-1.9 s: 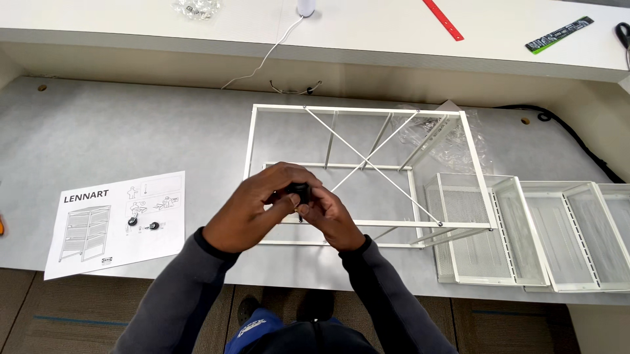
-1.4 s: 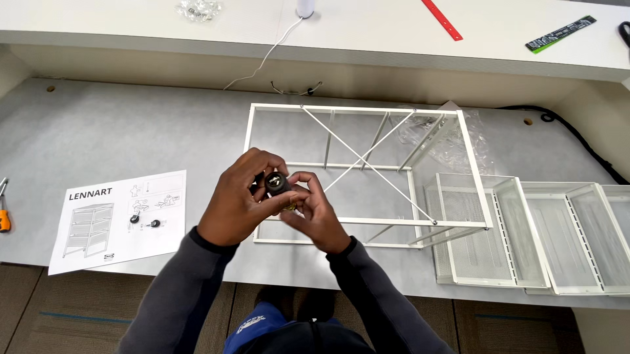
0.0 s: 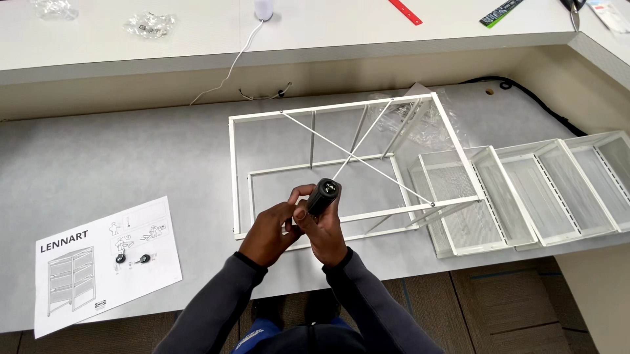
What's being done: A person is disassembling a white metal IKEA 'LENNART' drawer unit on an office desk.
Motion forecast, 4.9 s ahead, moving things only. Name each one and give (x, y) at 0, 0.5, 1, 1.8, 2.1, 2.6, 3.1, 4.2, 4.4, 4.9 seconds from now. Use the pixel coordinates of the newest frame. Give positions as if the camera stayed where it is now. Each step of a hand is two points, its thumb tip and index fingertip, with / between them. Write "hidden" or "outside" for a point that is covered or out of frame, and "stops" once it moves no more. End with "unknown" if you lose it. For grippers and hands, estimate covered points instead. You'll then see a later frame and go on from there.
black and yellow screwdriver: (318, 202) (313, 205) (297, 198) (298, 196) (301, 197) (301, 190) (315, 190) (313, 220) (322, 227) (419, 219)
left hand: (300, 229)/(302, 223) (308, 232)/(301, 229) (310, 232)/(303, 228) (306, 227)/(302, 223) (307, 227)/(305, 222) (310, 225)/(308, 226) (318, 233)/(315, 226) (155, 250)/(145, 247) (194, 252)/(189, 243) (226, 225)/(230, 219)
right hand: (298, 207)/(309, 186) (300, 206)/(318, 186) (306, 200)/(292, 190) (295, 199)/(301, 177) (294, 201)/(301, 183) (299, 199)/(309, 171) (330, 184)/(318, 174) (333, 205)/(319, 198) (347, 213)/(328, 207) (452, 214)/(435, 204)

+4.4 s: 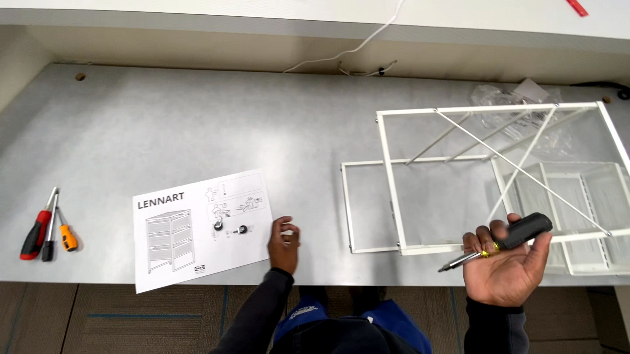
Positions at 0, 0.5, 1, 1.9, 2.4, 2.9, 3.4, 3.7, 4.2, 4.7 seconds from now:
black and yellow screwdriver: (502, 241) outside outside outside outside outside outside outside outside outside
left hand: (293, 230)/(288, 220) (398, 224)/(400, 217) (605, 254)/(610, 246) outside outside outside outside outside outside outside
right hand: (549, 235)/(512, 220) outside outside outside outside/(629, 213) outside outside outside outside outside

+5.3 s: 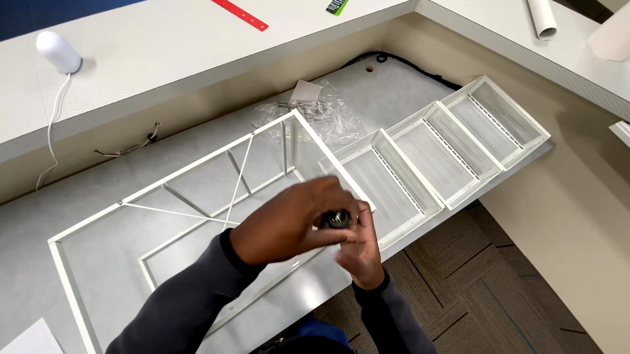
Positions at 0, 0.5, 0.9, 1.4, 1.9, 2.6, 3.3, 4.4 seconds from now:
black and yellow screwdriver: (336, 219) (349, 210) (342, 212) (362, 211) (355, 213) (363, 203) (344, 206) (155, 321)
left hand: (359, 246)/(360, 231) (361, 226)/(375, 204) (362, 233)/(366, 204) (331, 237)/(333, 211) (333, 240)/(331, 237) (340, 234)/(331, 233) (253, 256)/(246, 253) outside
right hand: (346, 248)/(342, 204) (367, 234)/(353, 192) (361, 226)/(334, 195) (358, 220)/(352, 190) (375, 207)/(341, 206) (386, 193)/(349, 189) (376, 189)/(349, 180) (170, 283)/(141, 302)

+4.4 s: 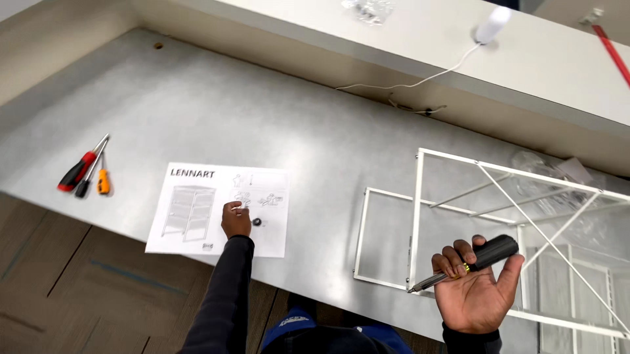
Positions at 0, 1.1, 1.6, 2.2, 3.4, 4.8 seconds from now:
black and yellow screwdriver: (471, 263) (533, 132) (519, 133) (512, 127) (505, 124) (507, 130)
left hand: (246, 209)/(243, 204) (474, 172)/(464, 159) (473, 171)/(462, 157) (540, 123)/(556, 121) (564, 125)/(547, 96) (517, 127)/(574, 106)
right hand: (517, 252)/(479, 244) (565, 121)/(541, 116) (538, 124)/(515, 118) (514, 130)/(482, 129) (478, 136)/(486, 115) (471, 137)/(477, 122)

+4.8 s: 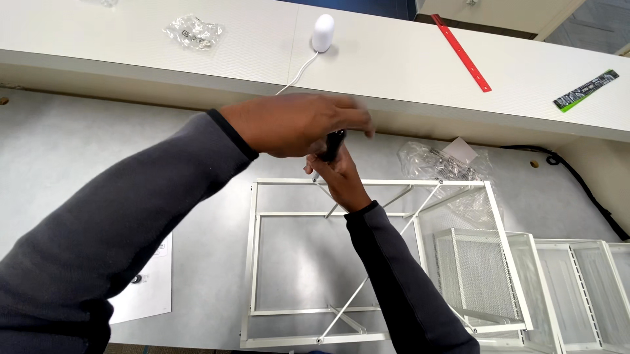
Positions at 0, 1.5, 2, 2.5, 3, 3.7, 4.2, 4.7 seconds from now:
black and yellow screwdriver: (329, 149) (328, 145) (330, 143) (375, 138) (362, 209) (448, 285) (509, 200) (485, 163)
left hand: (320, 151)/(361, 123) (319, 187)/(318, 174) (322, 179)/(315, 171) (285, 183)/(283, 183) (148, 282)/(150, 282) (183, 230)/(191, 221) (370, 201)/(377, 199) (420, 215)/(428, 198)
right hand: (311, 158)/(315, 141) (321, 146)/(332, 128) (345, 135)/(323, 117) (401, 127)/(385, 114) (375, 193)/(369, 184) (482, 277)/(465, 270) (529, 191)/(514, 184) (488, 154)/(483, 150)

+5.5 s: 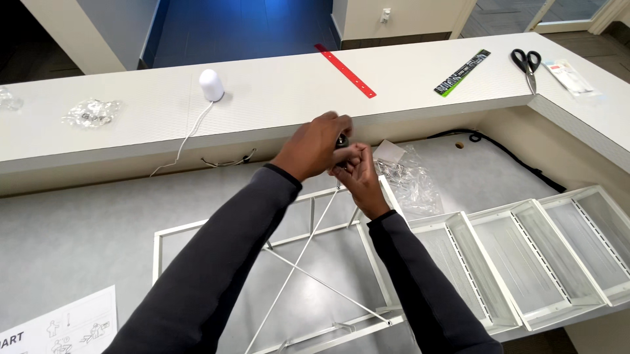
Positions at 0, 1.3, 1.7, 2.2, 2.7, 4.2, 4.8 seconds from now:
black and yellow screwdriver: (341, 155) (346, 153) (345, 152) (343, 155) (348, 154) (367, 150) (408, 218)
left hand: (357, 153)/(337, 137) (351, 160)/(367, 124) (351, 151)/(352, 132) (349, 160)/(360, 134) (349, 165)/(364, 142) (336, 187)/(331, 186) (156, 258)/(148, 259)
right hand: (331, 173)/(346, 145) (331, 166)/(342, 148) (330, 164)/(336, 153) (328, 167)/(337, 147) (334, 160)/(350, 141) (379, 133)/(369, 126) (408, 195)/(409, 202)

